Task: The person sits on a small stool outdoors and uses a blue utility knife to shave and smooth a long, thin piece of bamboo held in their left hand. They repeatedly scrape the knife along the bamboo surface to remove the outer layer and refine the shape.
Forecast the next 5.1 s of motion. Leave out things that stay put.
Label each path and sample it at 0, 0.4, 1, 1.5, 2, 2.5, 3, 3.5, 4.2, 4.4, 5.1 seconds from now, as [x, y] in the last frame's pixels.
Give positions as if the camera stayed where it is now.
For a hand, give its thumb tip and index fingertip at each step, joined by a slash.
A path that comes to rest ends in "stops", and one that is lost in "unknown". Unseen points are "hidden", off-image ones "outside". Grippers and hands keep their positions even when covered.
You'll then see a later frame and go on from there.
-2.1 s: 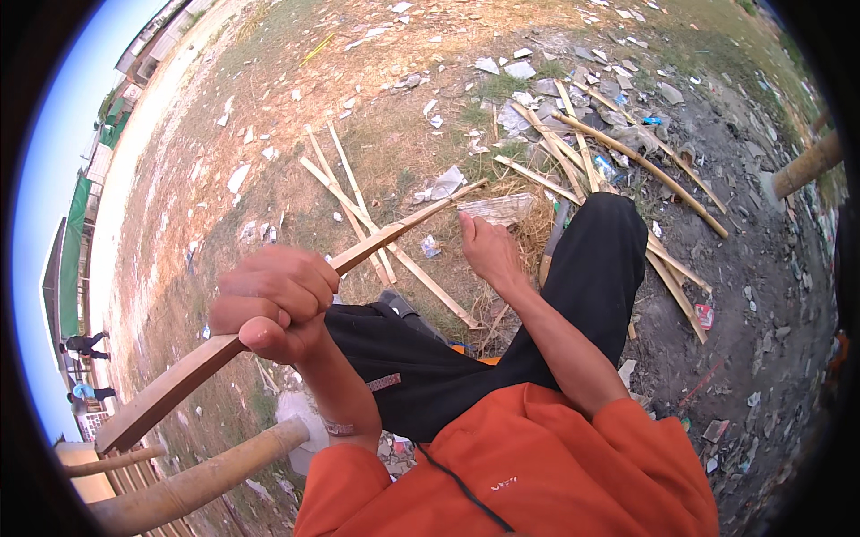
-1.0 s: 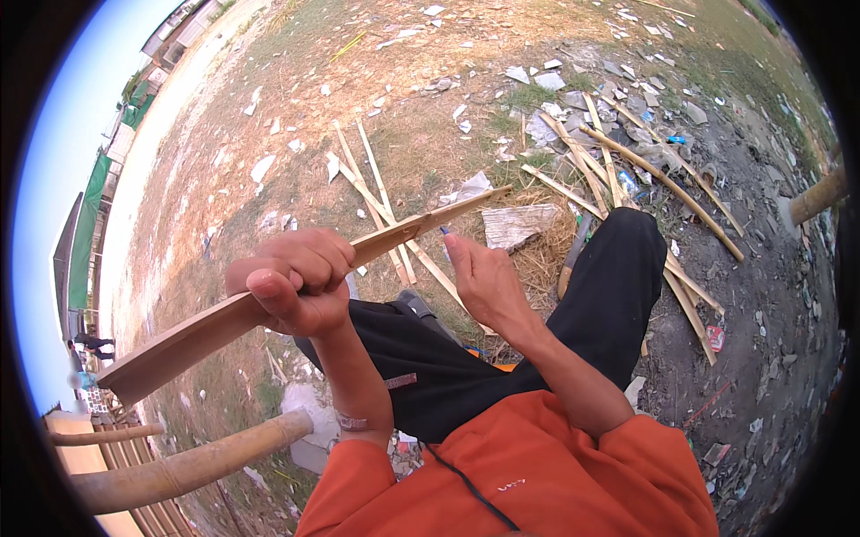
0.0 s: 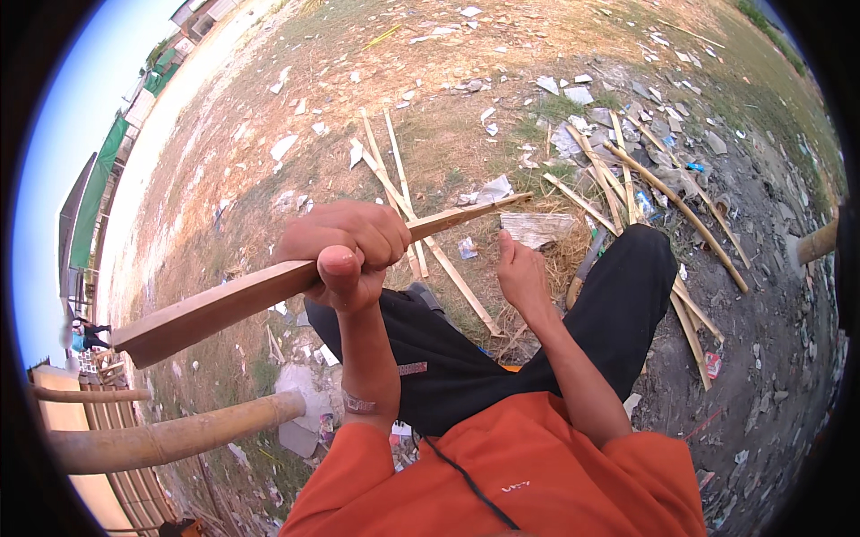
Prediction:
long split bamboo strip: [418, 228] [421, 231] [420, 229] [428, 228] [422, 200] [445, 172] [423, 180] [432, 191] [439, 207] [445, 207] [434, 203]
blue utility knife: [503, 230] [511, 229] [510, 231] [497, 237] [503, 210] [522, 223] [511, 199] [546, 197] [484, 229] [505, 228] [487, 233]
left hand: [320, 267]/[345, 262] [334, 305]/[355, 285] [340, 324]/[366, 288] [324, 306]/[352, 276] [284, 219]/[327, 215] [296, 181]/[338, 178] [278, 221]/[321, 205] [289, 266]/[339, 230] [303, 319]/[353, 250] [310, 330]/[356, 259] [293, 316]/[349, 248]
right hand: [504, 231]/[505, 255] [515, 232]/[519, 263] [513, 238]/[514, 263] [503, 237]/[504, 260] [506, 215]/[503, 235] [525, 229]/[521, 252] [517, 205]/[518, 227] [547, 203]/[550, 226] [495, 231]/[495, 262] [505, 233]/[503, 263] [498, 239]/[495, 265]

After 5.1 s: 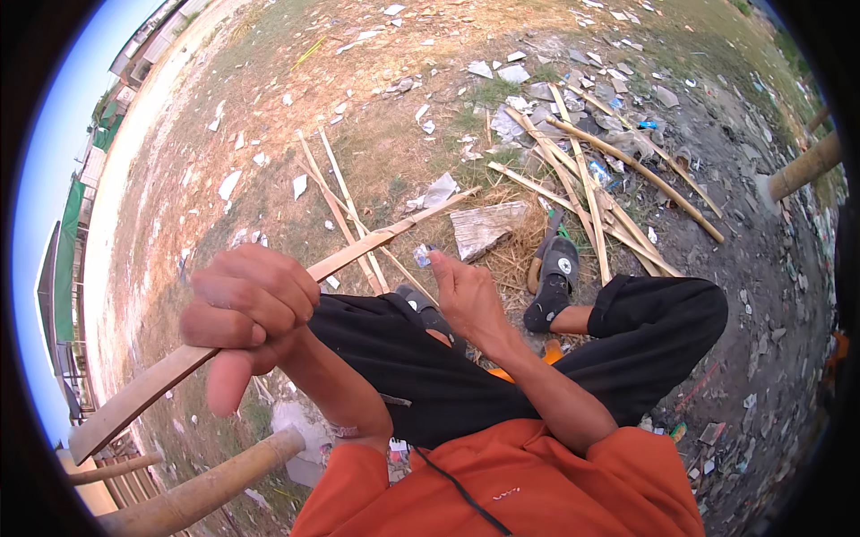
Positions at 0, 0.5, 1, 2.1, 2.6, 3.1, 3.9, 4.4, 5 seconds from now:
long split bamboo strip: [327, 266] [318, 261] [324, 253] [302, 249] [303, 239] [296, 253] [317, 236] [324, 235] [327, 243]
blue utility knife: [429, 248] [435, 281] [430, 235] [426, 225] [425, 211] [478, 222] [494, 229] [448, 203] [475, 201]
left hand: [214, 421]/[252, 335] [205, 407]/[239, 326] [183, 374]/[231, 303] [173, 354]/[224, 291] [151, 324]/[204, 276] [157, 308]/[213, 269] [144, 290]/[211, 271] [146, 304]/[216, 281] [175, 381]/[222, 310]
right hand: [440, 254]/[445, 279] [442, 278]/[453, 301] [432, 245]/[436, 272] [433, 233]/[440, 255] [425, 219]/[432, 236] [477, 223]/[479, 245] [494, 230]/[494, 249] [454, 206]/[458, 225] [478, 203]/[489, 223]

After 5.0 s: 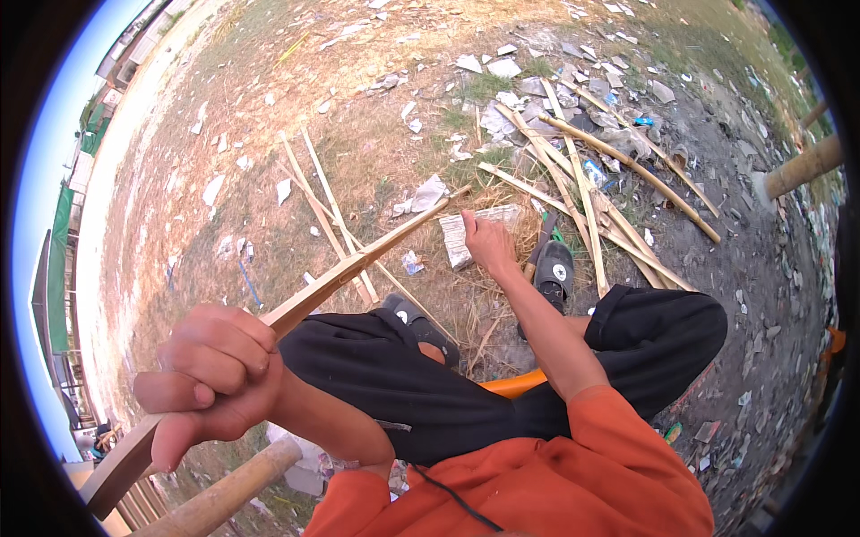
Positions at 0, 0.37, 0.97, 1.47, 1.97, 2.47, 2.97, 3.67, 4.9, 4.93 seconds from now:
long split bamboo strip: [296, 307] [293, 309] [297, 340] [274, 343] [276, 357] [301, 337] [317, 323] [308, 331] stops
blue utility knife: [462, 209] [499, 211] [397, 249] [385, 247] [452, 250] [432, 249] [392, 263] [410, 241] [430, 231] [443, 235]
left hand: [168, 472]/[196, 394] [156, 445]/[193, 379] [134, 424]/[198, 373] [127, 380]/[191, 358] [133, 391]/[195, 365] [137, 430]/[206, 374] [133, 441]/[205, 378] [130, 425]/[201, 373] stops
right hand: [465, 212]/[477, 232] [483, 213]/[499, 227] [400, 261]/[407, 291] [386, 264]/[402, 283] [452, 255]/[456, 274] [433, 269]/[441, 295] [400, 277]/[409, 308] [407, 253]/[416, 280] [439, 245]/[446, 267] [440, 244]/[447, 267]

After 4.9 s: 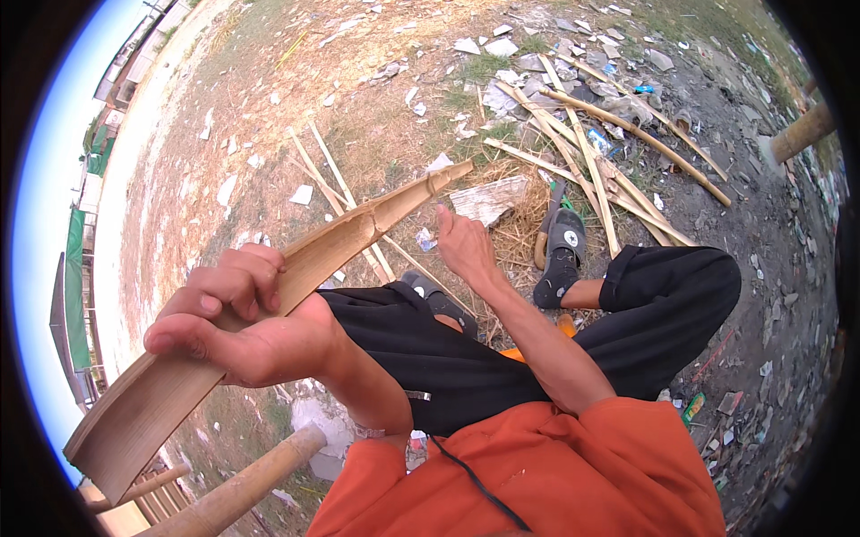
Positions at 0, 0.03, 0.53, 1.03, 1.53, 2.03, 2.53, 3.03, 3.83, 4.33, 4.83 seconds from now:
long split bamboo strip: [309, 259] [309, 256] [319, 251] [320, 254] [314, 256] [310, 261] [319, 259] [325, 263] [326, 258] [335, 256] [323, 268]
blue utility knife: [438, 203] [451, 206] [423, 203] [430, 204] [431, 211] [434, 206] [453, 194] [486, 196] [487, 202] [462, 194] [424, 217]
left hand: [142, 337]/[214, 309] [142, 342]/[213, 310] [138, 344]/[208, 316] [145, 358]/[206, 308] [177, 401]/[213, 327] [185, 414]/[214, 337] [189, 428]/[221, 345] [208, 453]/[237, 359] [194, 419]/[234, 336] [183, 390]/[237, 323] [204, 433]/[241, 352]
right hand: [447, 214]/[456, 238] [448, 214]/[458, 237] [425, 211]/[434, 235] [445, 212]/[452, 237] [437, 217]/[448, 245] [444, 212]/[450, 236] [456, 199]/[462, 223] [483, 195]/[493, 215] [488, 206]/[488, 223] [466, 201]/[465, 222] [438, 219]/[445, 249]

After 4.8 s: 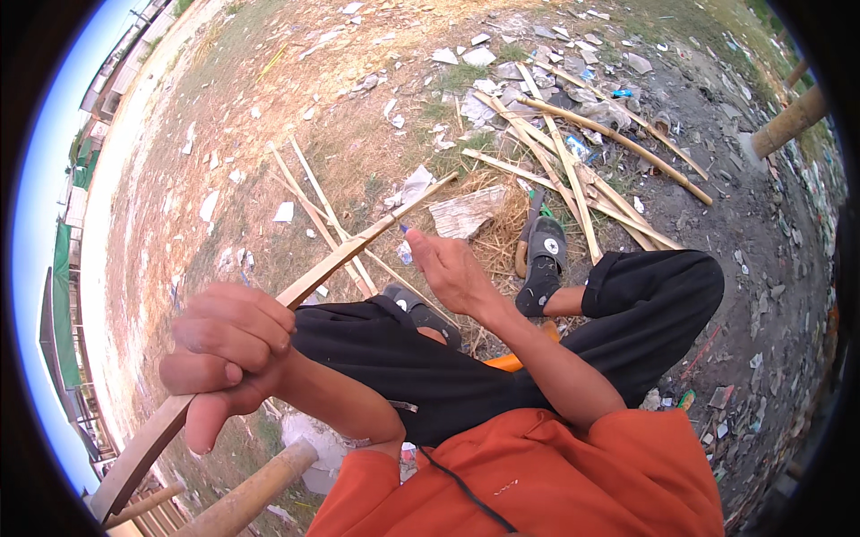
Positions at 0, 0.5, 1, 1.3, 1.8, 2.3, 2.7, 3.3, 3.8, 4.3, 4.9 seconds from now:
long split bamboo strip: [302, 286] [311, 291] [325, 280] [313, 277] [311, 285] [302, 280] [304, 289] [285, 289] [295, 282] [291, 281] [284, 284]
blue utility knife: [403, 228] [417, 241] [423, 228] [427, 217] [435, 209] [437, 199] [410, 239] [400, 225] [427, 211] [432, 205] [408, 193]
left hand: [194, 451]/[225, 371] [218, 482]/[242, 386] [215, 472]/[247, 377] [199, 457]/[234, 370] [216, 469]/[247, 381] [195, 458]/[235, 376] [196, 456]/[231, 371] [173, 420]/[211, 354] [172, 424]/[212, 355] [174, 429]/[209, 358] [174, 433]/[207, 360]
right hand: [417, 231]/[426, 260] [421, 249]/[429, 274] [427, 232]/[432, 259] [429, 225]/[434, 251] [439, 213]/[446, 241] [441, 208]/[448, 240] [415, 244]/[430, 279] [409, 229]/[422, 254] [428, 218]/[438, 244] [433, 212]/[443, 235] [418, 198]/[432, 235]

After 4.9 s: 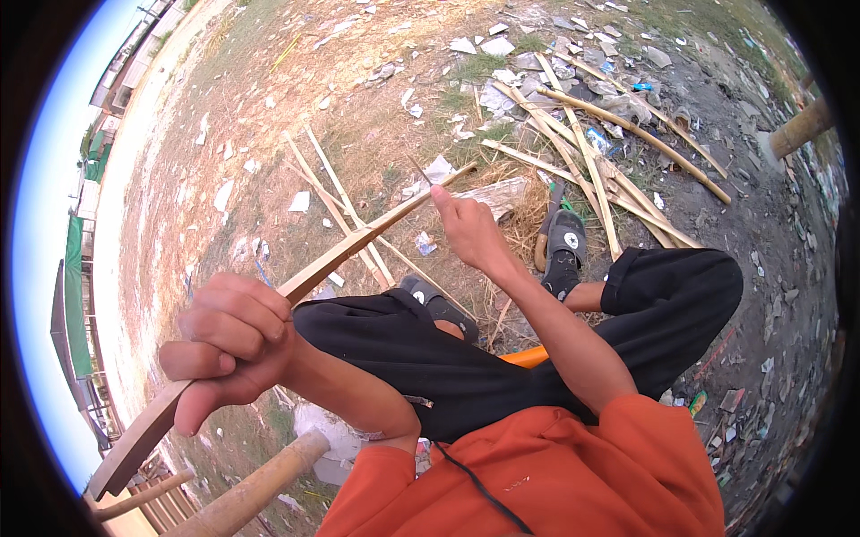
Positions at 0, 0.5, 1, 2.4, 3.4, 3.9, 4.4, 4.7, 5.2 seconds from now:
long split bamboo strip: [304, 281] [320, 285] [319, 296] [324, 281] [308, 283] [307, 283] [299, 266] [297, 279] [316, 290]
blue utility knife: [430, 184] [428, 227] [419, 231] [429, 222] [447, 202] [450, 198] [463, 186] [501, 163] [409, 247]
left hand: [187, 436]/[221, 361] [211, 457]/[250, 369] [205, 448]/[233, 365] [210, 468]/[230, 376] [193, 437]/[214, 357] [204, 453]/[219, 365] [178, 410]/[202, 336] [186, 418]/[209, 342] [217, 459]/[232, 369]
right hand: [440, 190]/[454, 227] [431, 237]/[442, 269] [424, 234]/[438, 260] [439, 225]/[450, 251] [447, 208]/[460, 229] [455, 201]/[466, 221] [473, 190]/[490, 197] [496, 171]/[511, 187] [423, 255]/[440, 276]

